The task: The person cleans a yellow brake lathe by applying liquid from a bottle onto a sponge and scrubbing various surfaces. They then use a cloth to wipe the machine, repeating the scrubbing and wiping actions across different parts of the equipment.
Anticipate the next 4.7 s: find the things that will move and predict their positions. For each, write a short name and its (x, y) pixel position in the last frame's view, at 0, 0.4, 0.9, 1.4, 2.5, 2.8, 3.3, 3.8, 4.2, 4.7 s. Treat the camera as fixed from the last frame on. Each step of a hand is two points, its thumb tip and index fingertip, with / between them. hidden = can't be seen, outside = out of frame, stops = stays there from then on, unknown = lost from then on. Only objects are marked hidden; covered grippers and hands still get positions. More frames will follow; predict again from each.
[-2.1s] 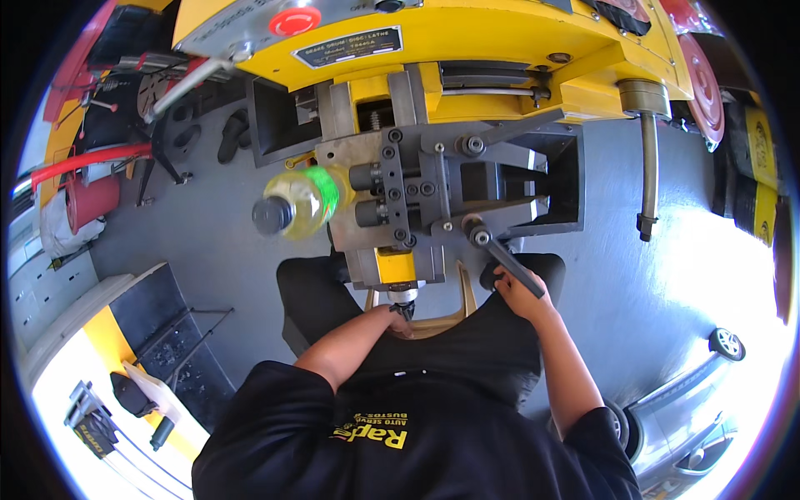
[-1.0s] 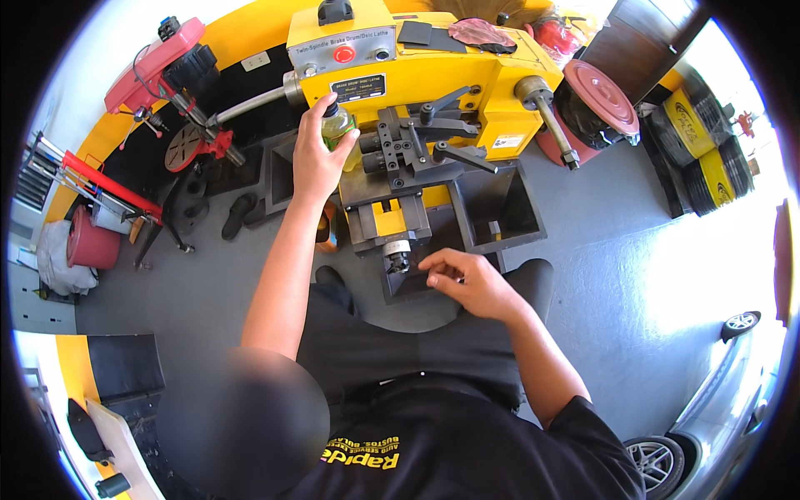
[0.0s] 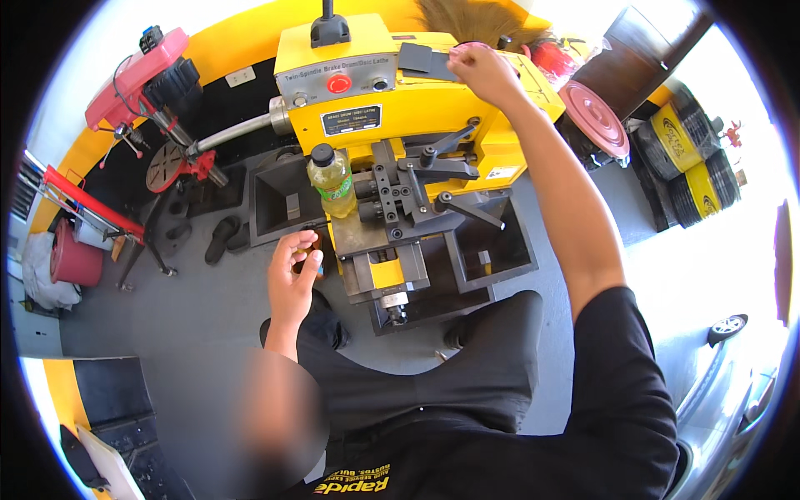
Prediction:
dark gray abrasive pad: (444, 66) (483, 77) (543, 100) (616, 141) (510, 351) (509, 345) (503, 347) (498, 346) (494, 346) (493, 360)
black rectangular catch bin: (432, 301) (432, 301) (432, 301) (432, 301) (410, 296) (405, 297) (405, 296) (408, 296) (412, 295) (400, 304)
left hand: (316, 253)/(311, 236) (299, 221)/(295, 204) (308, 281)/(309, 267) (357, 310)/(352, 313) (390, 304)/(378, 304) (387, 305)/(375, 303) (388, 305)/(375, 304) (395, 312)/(382, 311) (399, 316)/(386, 315) (375, 325)/(361, 325)
right hand: (447, 63)/(457, 67) (430, 55)/(451, 44) (447, 53)/(447, 50) (622, 126)/(610, 106) (530, 368)/(524, 351) (528, 365)/(522, 349) (518, 368)/(512, 353) (515, 366)/(509, 351) (513, 366)/(506, 350) (510, 374)/(505, 358)

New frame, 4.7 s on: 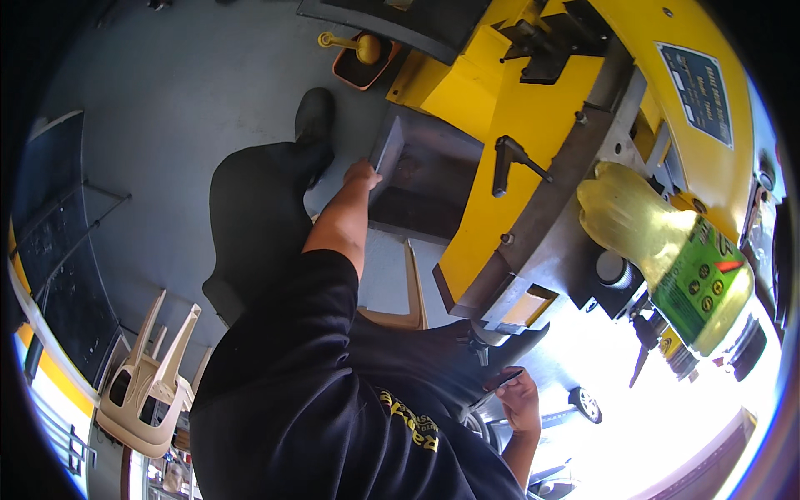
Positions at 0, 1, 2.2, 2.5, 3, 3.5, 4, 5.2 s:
plastic bottle with green label: (678, 265) (678, 265) (577, 348) (572, 346) (582, 352) (592, 351) (607, 350) (554, 397)
dark gray abrasive pad: (498, 384) (412, 344) (401, 237) (396, 246) (422, 234) (427, 231) (435, 227) hidden
black rectangular catch bin: (425, 179) (417, 247) stops
left hand: (381, 178)/(364, 164) (407, 341)/(416, 314) (435, 212)/(444, 95) (433, 209)/(448, 115) (462, 208)/(477, 119) (466, 204)/(474, 124) (470, 204)/(485, 117) (558, 165)/(583, 116)
right hand: (495, 392)/(500, 371) (437, 352)/(455, 321) (560, 350)/(596, 290) (558, 346)/(597, 284) (573, 352)/(593, 285) (594, 351)/(596, 281) (615, 355)/(614, 269) (533, 428)/(581, 332)

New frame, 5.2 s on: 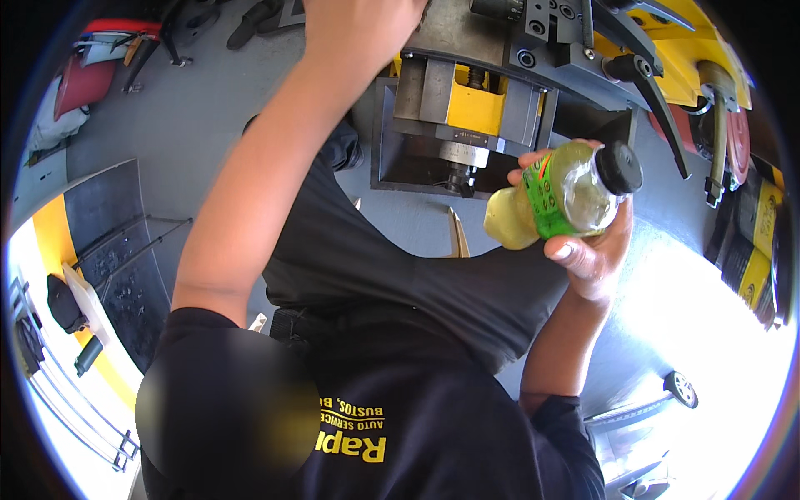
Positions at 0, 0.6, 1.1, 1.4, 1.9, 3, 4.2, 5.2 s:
plastic bottle with green label: (561, 192) (553, 213) (544, 232) (541, 231) (534, 239) (538, 243) (546, 230) (527, 238)
dark gray abrasive pad: hidden (413, 38) (409, 18) (395, 19) (394, 41) (401, 34) outside outside
left hand: outside (404, 88)/(433, 32) (399, 76)/(432, 10) (394, 75)/(424, 9) (388, 87)/(420, 23) (391, 89)/(427, 17) (441, 22)/outside (437, 8)/outside
right hand: (553, 254)/(576, 133) (540, 280)/(564, 161) (525, 299)/(556, 173) (525, 297)/(557, 165) (509, 295)/(551, 171) (504, 298)/(555, 178) (526, 294)/(561, 166) (504, 308)/(549, 167)

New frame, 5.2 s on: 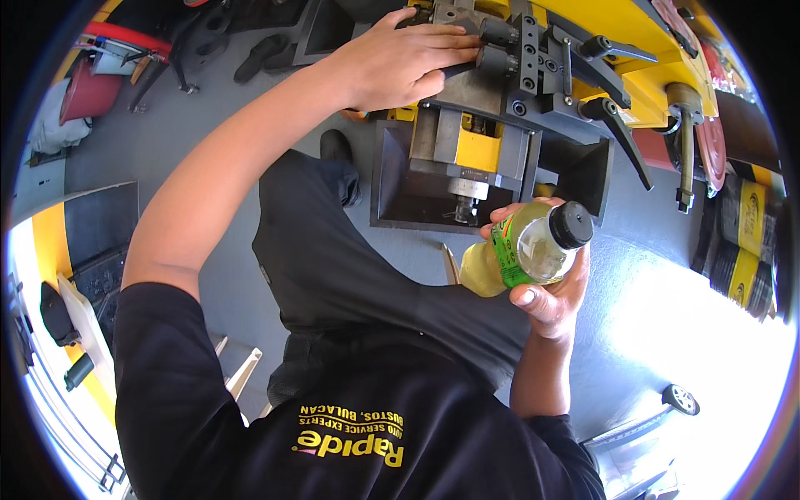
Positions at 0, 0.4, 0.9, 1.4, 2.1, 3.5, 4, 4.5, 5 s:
plastic bottle with green label: (524, 249) (517, 237) (516, 246) (508, 260) (500, 266) (506, 260) (502, 254) (522, 216) (527, 214)
dark gray abrasive pad: (452, 52) (464, 30) (450, 50) (450, 72) (454, 72) (449, 48) (447, 50) (436, 84) (438, 79)
left hand: (442, 60)/(470, 36) (453, 36)/(481, 23) (447, 92)/(468, 68) (463, 121)/(477, 85) (474, 118)/(480, 80) (439, 96)/(461, 70) (436, 85)/(468, 73) (453, 140)/(479, 111) (453, 145)/(482, 103)
right hand: (512, 302)/(537, 194) (502, 293)/(530, 185) (495, 302)/(521, 199) (490, 317)/(520, 208) (480, 320)/(511, 209) (487, 313)/(508, 214) (486, 304)/(511, 206) (502, 262)/(529, 171) (499, 257)/(533, 170)

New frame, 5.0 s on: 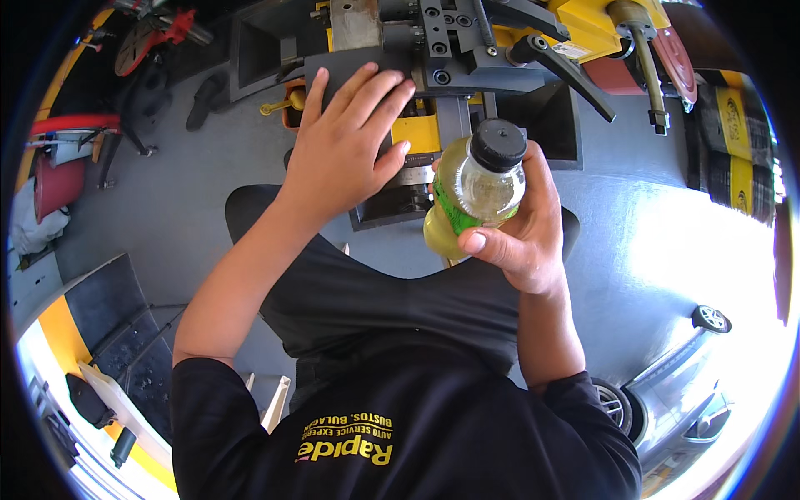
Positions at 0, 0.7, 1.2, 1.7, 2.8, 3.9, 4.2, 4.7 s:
plastic bottle with green label: (475, 187) (464, 124) (442, 103) (435, 53) (428, 13) hidden hidden hidden
dark gray abrasive pad: (354, 75) (363, 77) (341, 77) (343, 80) (349, 82) (328, 57) stops
left hand: (392, 135)/(406, 84) (399, 135)/(406, 89) (388, 135)/(389, 92) (394, 145)/(393, 98) (402, 139)/(399, 89) (368, 114)/(370, 64) (365, 115)/(366, 72) (363, 117)/(364, 77)
right hand: (452, 243)/(473, 137) (433, 150)/(474, 83) (409, 121)/(459, 69) (390, 54)/(455, 17) outside unknown

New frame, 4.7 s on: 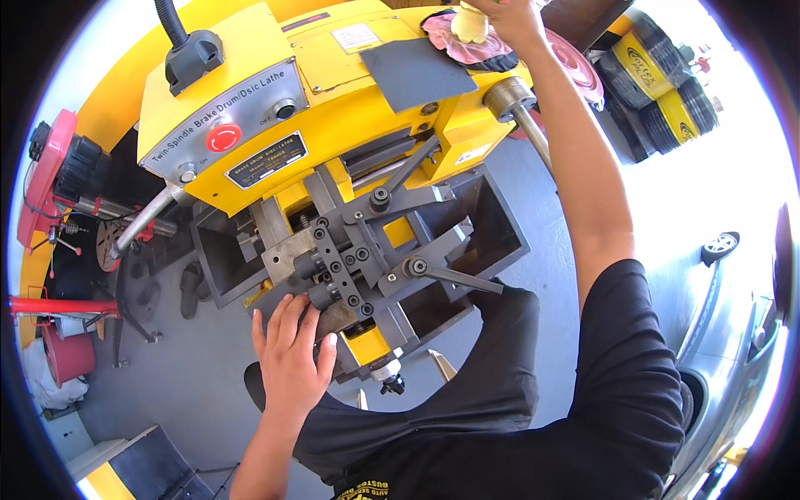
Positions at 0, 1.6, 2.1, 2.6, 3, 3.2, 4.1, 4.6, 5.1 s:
plastic bottle with green label: (475, 18) hidden hidden (312, 83) hidden hidden hidden hidden hidden
dark gray abrasive pad: (282, 304) (296, 319) (291, 326) (310, 341) (309, 317) (310, 282) (333, 334) (329, 312) (315, 316)
beige plastic stool: (442, 367) (442, 367) (442, 367) (442, 367) (442, 367) (442, 367) (377, 397) (349, 418) (349, 418)
left hand: (327, 339)/(314, 308) (339, 355)/(331, 327) (266, 350)/(259, 338) (288, 368)/(292, 364) (253, 402)/(273, 369) (297, 440)/(305, 436) (257, 370)/(260, 372) (277, 356)/(284, 338) (311, 330)/(308, 306)

